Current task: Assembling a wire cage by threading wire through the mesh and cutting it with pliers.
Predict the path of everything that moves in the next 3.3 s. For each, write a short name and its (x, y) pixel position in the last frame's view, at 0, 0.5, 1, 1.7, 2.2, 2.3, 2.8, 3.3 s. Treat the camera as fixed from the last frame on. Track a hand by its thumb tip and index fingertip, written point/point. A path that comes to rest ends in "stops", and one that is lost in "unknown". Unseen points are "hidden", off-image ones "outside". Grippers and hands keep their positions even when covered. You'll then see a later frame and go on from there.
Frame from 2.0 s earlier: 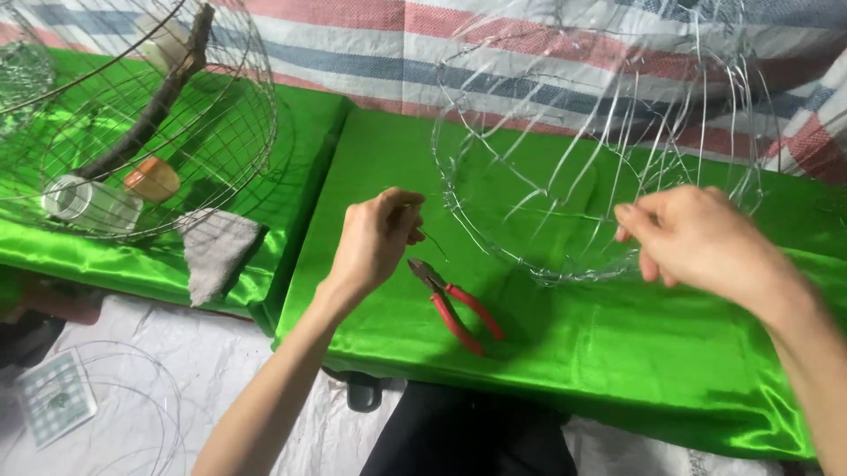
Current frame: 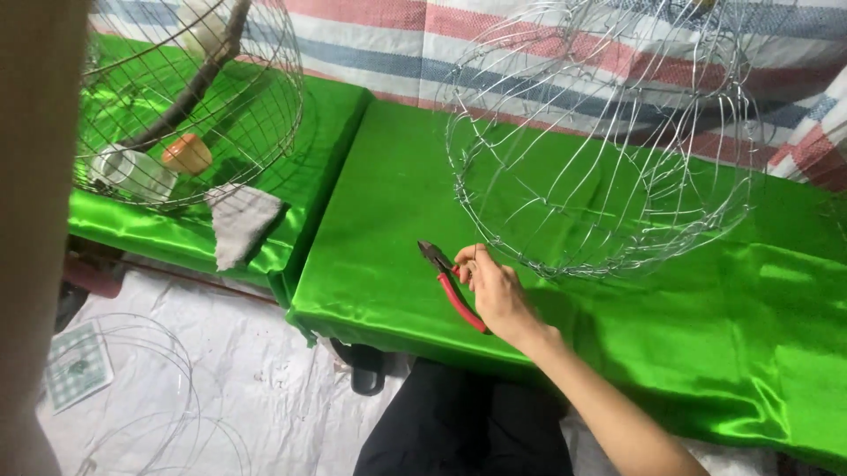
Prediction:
long thin metal wire: (479, 242) (451, 170) (431, 240) (322, 194) (423, 215) (434, 203) (377, 79) (434, 92)
right hand: (476, 269)/(458, 264) (479, 252)/(462, 247) (457, 270)/(433, 255) (453, 262)/(441, 242) (451, 259)/(435, 252) (451, 247)/(441, 246) (415, 289)/(404, 308) (437, 237)/(420, 236)

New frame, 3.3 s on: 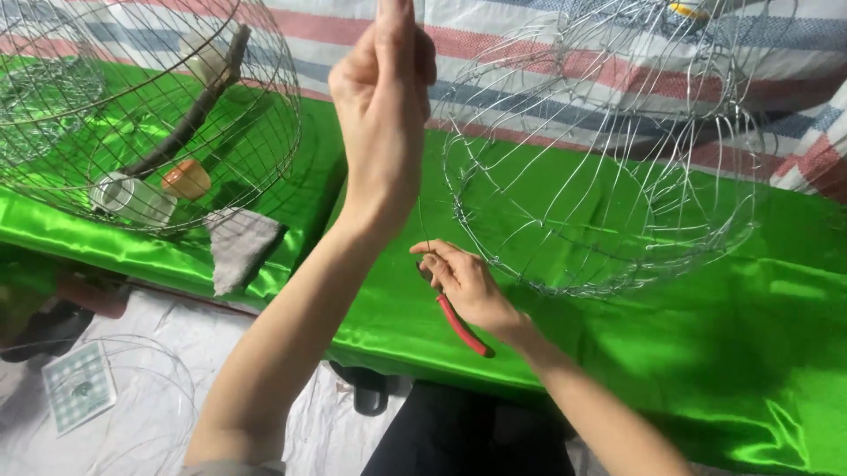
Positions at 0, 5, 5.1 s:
long thin metal wire: (422, 119) outside outside
left hand: (390, 11)/(422, 81) (33, 248)/outside (207, 229)/(192, 161)
right hand: (432, 259)/(416, 258) (489, 22)/(486, 64) (480, 20)/(487, 30)

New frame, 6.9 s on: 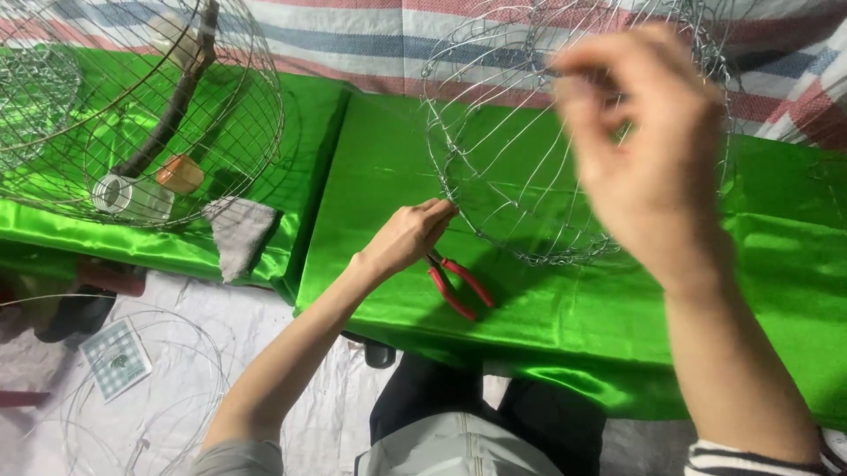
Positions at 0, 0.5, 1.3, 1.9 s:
long thin metal wire: (536, 79) (488, 132) (565, 132) (565, 135)
left hand: (449, 220)/(456, 216) (453, 217)/(457, 217) (466, 197)/(468, 197) (460, 197)/(463, 193)
right hand: (546, 101)/(538, 82) (550, 198)/(546, 182) (580, 127)/(572, 137) (580, 135)/(573, 144)

